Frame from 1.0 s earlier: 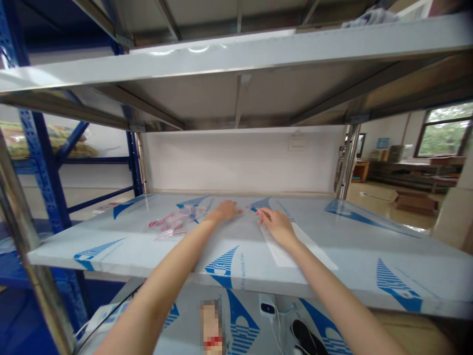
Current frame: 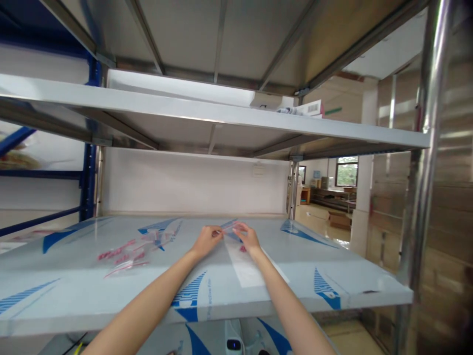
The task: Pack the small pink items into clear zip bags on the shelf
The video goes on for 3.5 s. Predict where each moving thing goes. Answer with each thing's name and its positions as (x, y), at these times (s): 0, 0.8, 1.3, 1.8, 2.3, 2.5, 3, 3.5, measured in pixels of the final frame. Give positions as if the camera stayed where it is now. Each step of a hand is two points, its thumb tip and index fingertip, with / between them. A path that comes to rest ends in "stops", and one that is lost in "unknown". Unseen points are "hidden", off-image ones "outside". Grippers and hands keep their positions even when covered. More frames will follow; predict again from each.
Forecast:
clear zip bag with red seal: (229, 231) (219, 225) (224, 228) (226, 229) stops
left hand: (226, 232)/(228, 237) (217, 226)/(216, 227) (226, 235)/(226, 236) (227, 235)/(228, 238) (227, 238)/(225, 244) (223, 235)/(221, 241) (225, 235)/(222, 241) (230, 240)/(234, 224)
right hand: (234, 229)/(234, 224) (231, 229)/(228, 225) (224, 233)/(222, 230) (229, 233)/(224, 236) (229, 237)/(226, 241) (232, 234)/(228, 237) (230, 235)/(227, 235) (233, 231)/(231, 232)

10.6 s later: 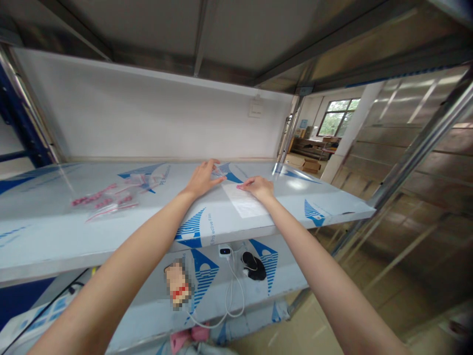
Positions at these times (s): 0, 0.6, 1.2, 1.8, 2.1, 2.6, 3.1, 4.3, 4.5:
clear zip bag with red seal: (219, 172) (228, 180) (220, 172) (228, 179) (228, 179) (223, 175) (229, 179) stops
left hand: (225, 179)/(220, 165) (235, 188)/(232, 171) (226, 178)/(221, 166) (233, 186)/(231, 172) (234, 186)/(231, 171) (229, 181)/(225, 168) (236, 187)/(233, 172) stops
right hand: (238, 186)/(243, 188) (233, 176)/(233, 178) (236, 186)/(235, 186) (234, 176)/(234, 176) (235, 176)/(234, 178) (240, 187)/(244, 188) (233, 176)/(232, 179) stops

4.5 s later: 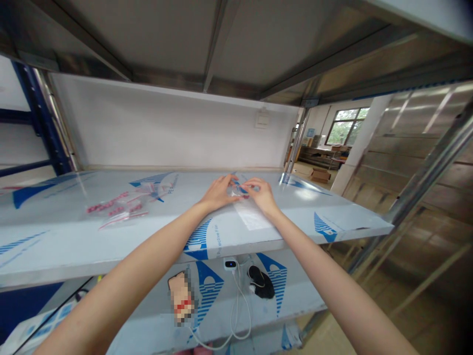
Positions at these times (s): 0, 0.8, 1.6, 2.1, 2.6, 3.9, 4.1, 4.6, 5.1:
right hand: (243, 185)/(242, 187) (250, 188)/(249, 188) (247, 196)/(248, 196) (242, 187)/(242, 187) (249, 191)/(247, 192) (238, 189)/(238, 189) (241, 186)/(240, 186) (244, 185)/(241, 188) (248, 196)/(247, 197)

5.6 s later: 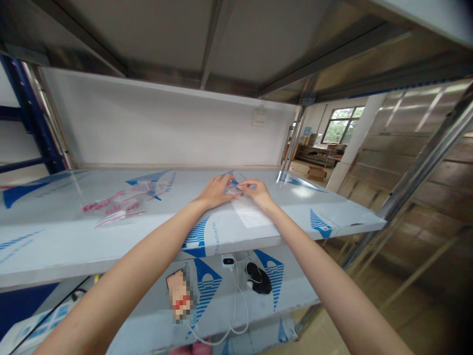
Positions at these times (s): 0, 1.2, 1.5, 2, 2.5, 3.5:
small pink item: hidden (245, 193) (244, 192) (244, 190) (235, 187) hidden
left hand: (239, 196)/(236, 182) (237, 194)/(234, 180) (237, 194)/(234, 180) (236, 194)/(233, 180) (239, 197)/(236, 181) (228, 180)/(227, 183)
right hand: (238, 187)/(237, 188) (245, 189)/(243, 189) (247, 193)/(243, 194) (244, 189)/(243, 191) (235, 185)/(234, 195) (236, 185)/(237, 183)

